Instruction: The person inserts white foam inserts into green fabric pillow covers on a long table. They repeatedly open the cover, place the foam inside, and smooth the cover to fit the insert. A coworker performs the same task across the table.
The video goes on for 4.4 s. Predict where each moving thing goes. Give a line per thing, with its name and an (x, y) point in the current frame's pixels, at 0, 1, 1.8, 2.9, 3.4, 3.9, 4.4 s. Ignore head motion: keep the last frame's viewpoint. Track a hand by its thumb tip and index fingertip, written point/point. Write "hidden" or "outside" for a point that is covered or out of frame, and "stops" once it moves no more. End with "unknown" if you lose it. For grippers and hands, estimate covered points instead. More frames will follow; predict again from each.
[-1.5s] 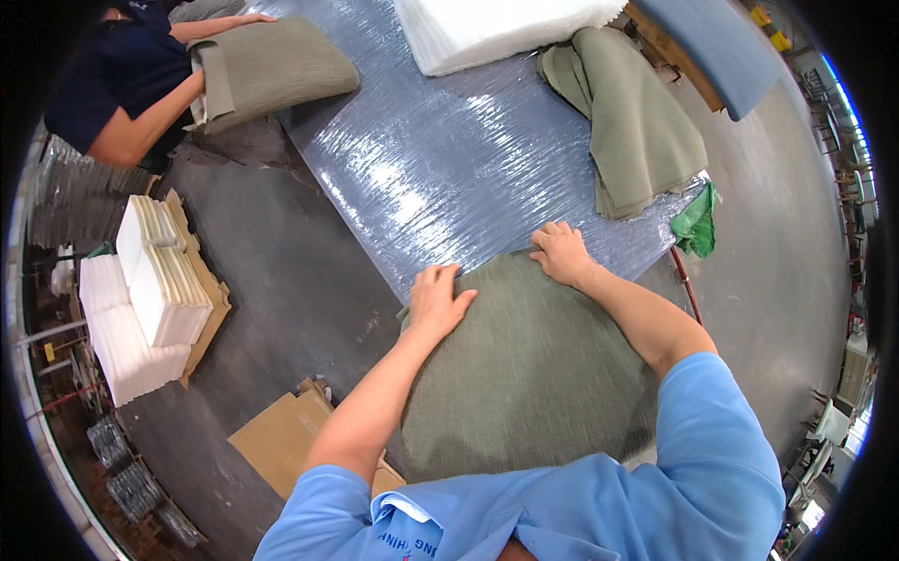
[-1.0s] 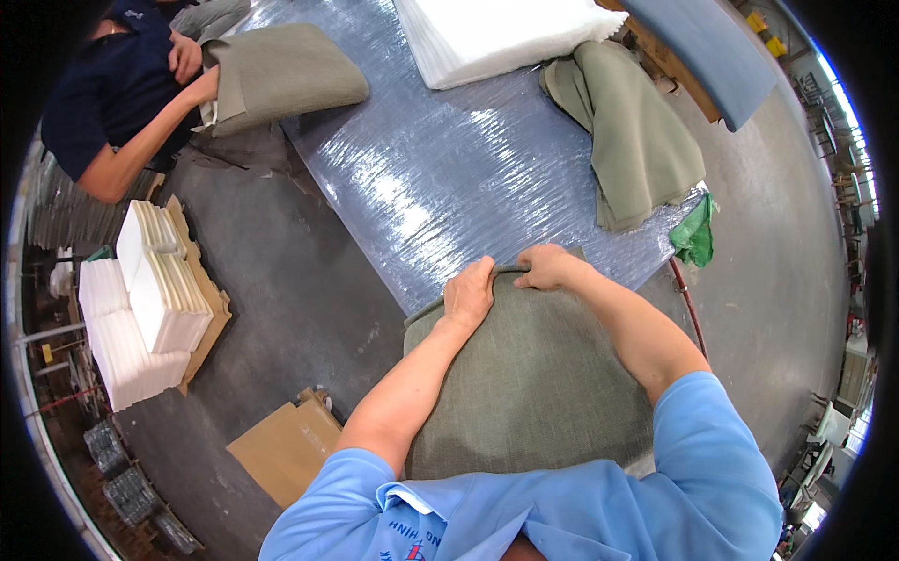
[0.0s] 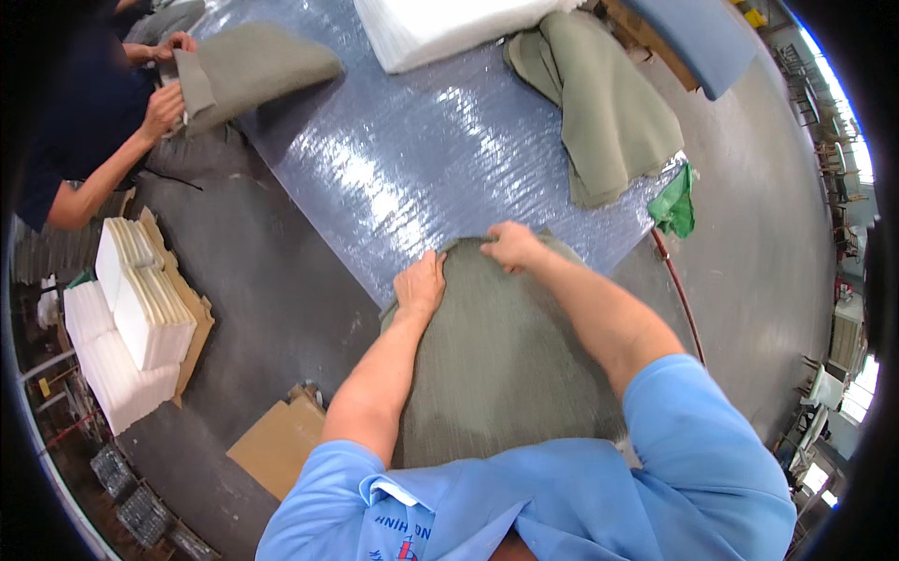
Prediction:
green fabric-covered cushion: (506, 358) (539, 359) (500, 324) (506, 385) (494, 367) stops
left hand: (443, 254)/(430, 262) (321, 428)/(354, 397) (312, 355)/(363, 336) (421, 432)/(416, 395) (453, 321)/(434, 286) (462, 268)/(451, 264) (461, 271)/(447, 279)
right hand: (485, 246)/(489, 246) (709, 284)/(647, 290) (656, 229)/(611, 238) (554, 329)/(550, 281) (530, 250)/(525, 243) (512, 258)/(520, 253) (504, 245)/(509, 256)

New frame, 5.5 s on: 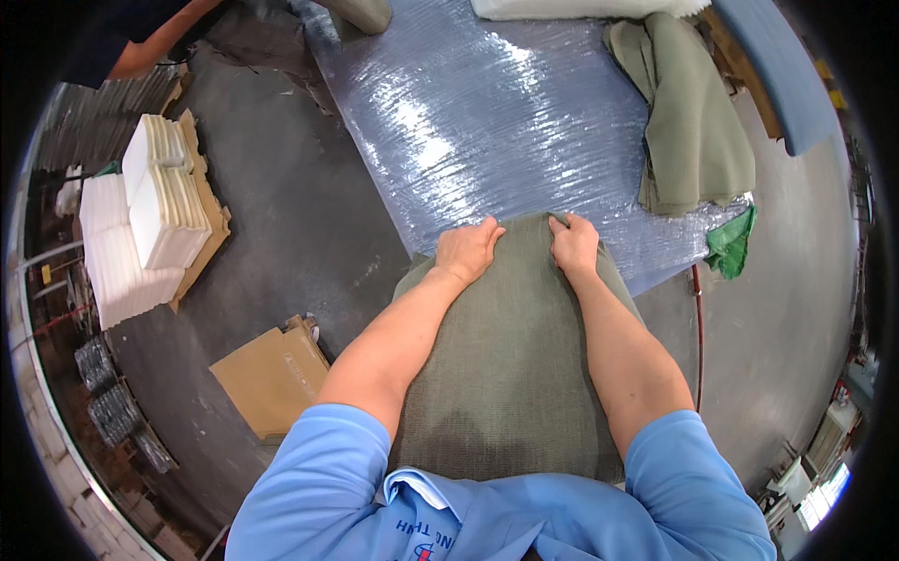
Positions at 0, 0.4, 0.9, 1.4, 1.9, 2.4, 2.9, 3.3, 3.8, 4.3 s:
green fabric-covered cushion: (508, 351) (520, 353) (524, 318) (520, 352) (564, 355) (609, 402) (621, 303) (620, 321) (613, 329) (627, 316)
left hand: (505, 230)/(489, 235) (441, 293)/(444, 270) (309, 299)/(362, 284) (308, 331)/(357, 328) outside/(602, 547) (594, 491)/(655, 455) (740, 236)/(693, 97) (778, 200)/(743, 84) (770, 190)/(729, 175) (771, 176)/(739, 176)
right hand: (552, 219)/(560, 233) (602, 261)/(594, 231) (750, 259)/(702, 257) (685, 337)/(657, 308) (594, 368)/(577, 331) (709, 335)/(707, 242) (754, 105)/(700, 97) (761, 131)/(708, 109) (768, 120)/(749, 162) (760, 103)/(762, 149)

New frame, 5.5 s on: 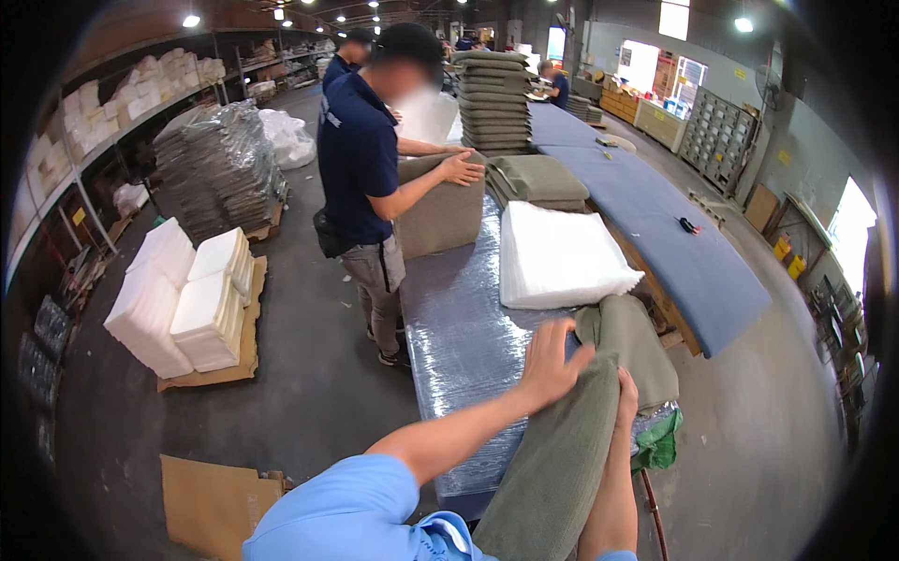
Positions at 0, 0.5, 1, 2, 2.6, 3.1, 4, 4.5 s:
green fabric-covered cushion: (565, 456) (560, 400) (544, 400) (553, 399) (558, 391) (563, 398) (517, 393) (509, 433)
left hand: (590, 348)/(573, 322) (579, 437)/(561, 379) (584, 298)/(566, 281) (574, 283)/(577, 298) (578, 273)/(564, 290) (616, 298)/(598, 275) (528, 296)/(516, 282) (423, 377)/(409, 386)
right hand: (622, 366)/(608, 362) (611, 310)/(599, 316) (579, 302)/(567, 300) (588, 300)/(586, 302) (577, 310)/(569, 321) (592, 299)/(586, 308) (593, 385)/(591, 395) (622, 416)/(602, 417)

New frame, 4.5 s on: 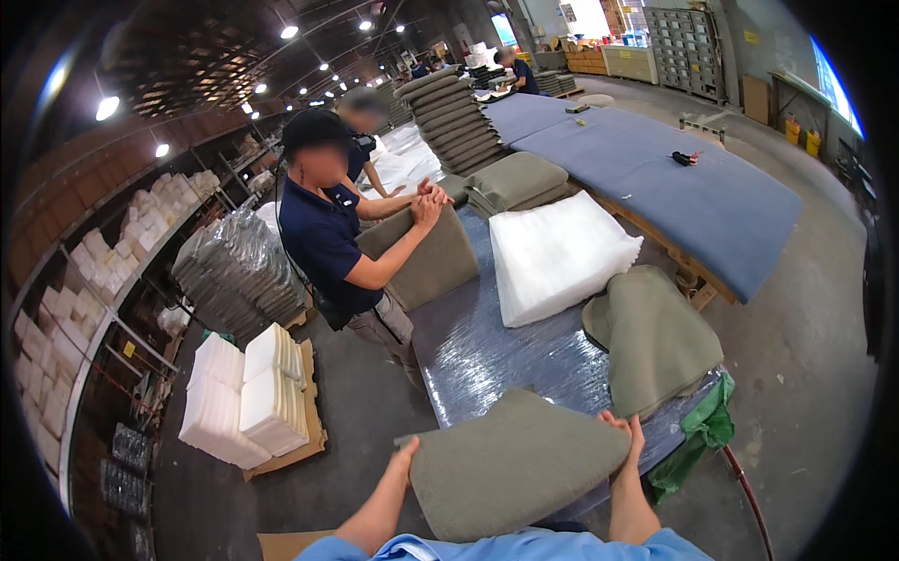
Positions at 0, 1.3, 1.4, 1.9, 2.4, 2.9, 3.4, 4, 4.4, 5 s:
green fabric-covered cushion: (514, 463) (490, 436) (491, 432) (493, 427) (508, 415) (507, 403) (514, 399) (515, 411) (521, 416) (534, 418)
left hand: (419, 430)/(418, 439) (491, 452)/(478, 413) (496, 425)/(480, 389) (484, 322)/(484, 316) (492, 312)/(506, 320) (483, 301)/(489, 308) (493, 295)/(497, 301) (498, 302)/(522, 327) (505, 300)/(515, 312) (504, 304)/(509, 305)
right hand: (639, 413)/(615, 421) (516, 455)/(526, 421) (518, 448)/(529, 416) (501, 344)/(511, 319) (521, 307)/(520, 317) (517, 314)/(507, 320) (528, 316)/(519, 330) (519, 286)/(531, 308) (515, 276)/(523, 296) (530, 294)/(525, 308)

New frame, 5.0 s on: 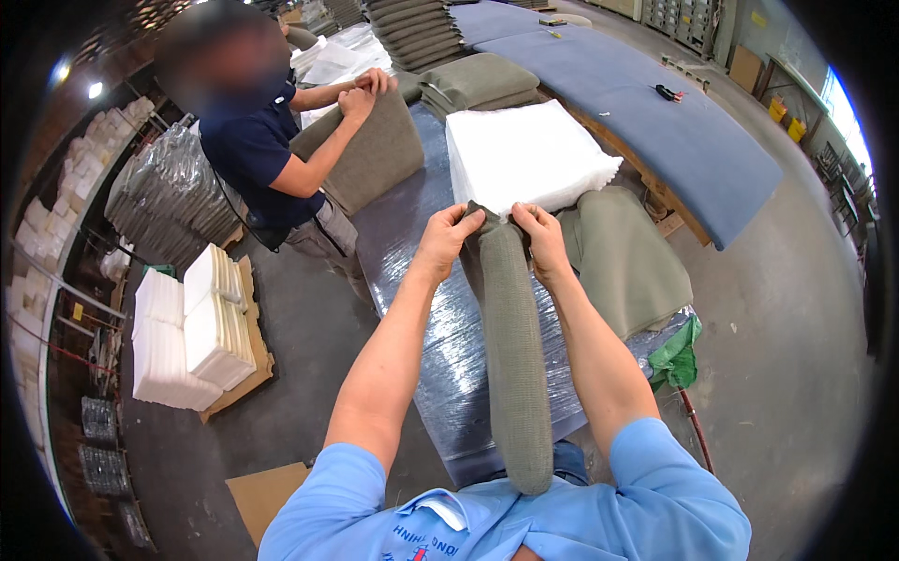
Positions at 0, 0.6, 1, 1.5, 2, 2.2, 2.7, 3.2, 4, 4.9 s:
green fabric-covered cushion: (514, 348) (504, 338) (503, 342) (489, 347) (456, 370) (470, 385) (469, 408) (478, 418) (506, 468) (503, 470)
left hand: (483, 209)/(488, 211) (477, 186)/(473, 198) (507, 207)/(496, 213) (492, 223)/(467, 210) (345, 307)/(345, 295) (356, 360)/(366, 347) (353, 406)/(376, 395) (338, 409)/(360, 405) (401, 503)/(411, 500) (431, 418)/(409, 414)
right hand: (516, 200)/(506, 215) (503, 211)/(490, 227) (512, 190)/(512, 207) (486, 183)/(496, 203) (583, 366)/(570, 371) (607, 327)/(591, 339) (593, 351)/(584, 366) (603, 338)/(572, 353) (607, 436)/(595, 429) (532, 391)/(554, 362)

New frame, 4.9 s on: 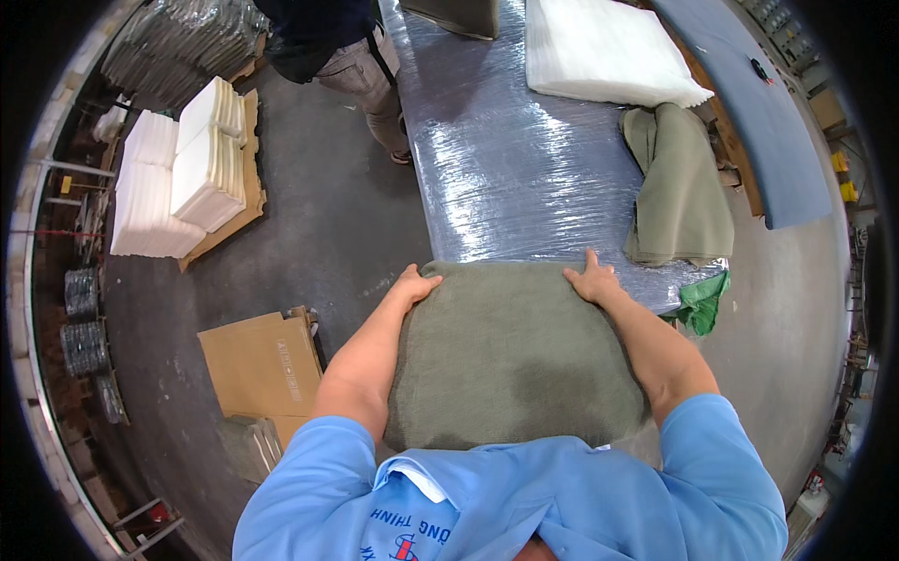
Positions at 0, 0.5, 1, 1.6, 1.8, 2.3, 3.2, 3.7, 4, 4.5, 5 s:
green fabric-covered cushion: (511, 356) (498, 368) (493, 371) (516, 322) (513, 321) (523, 328) (520, 332) (524, 331) (528, 321) (512, 290) (513, 220)
left hand: (443, 276)/(415, 267) (443, 288)/(433, 275) (458, 292)/(458, 285) (430, 299)/(434, 296) (441, 299)/(434, 280) (495, 256)/(495, 252) (497, 253)/(484, 253) (491, 255)/(475, 248) (418, 326)/(422, 311) (378, 269)/(393, 252) (504, 127)/(491, 77)
right hand: (566, 273)/(592, 250) (536, 287)/(542, 257) (517, 282)/(518, 270) (513, 279)/(526, 267) (518, 265)/(521, 255) (513, 258)/(517, 249) (529, 257)/(531, 251) (538, 250)/(539, 237) (634, 285)/(618, 290) (621, 273)/(599, 262) (559, 257)/(543, 242)

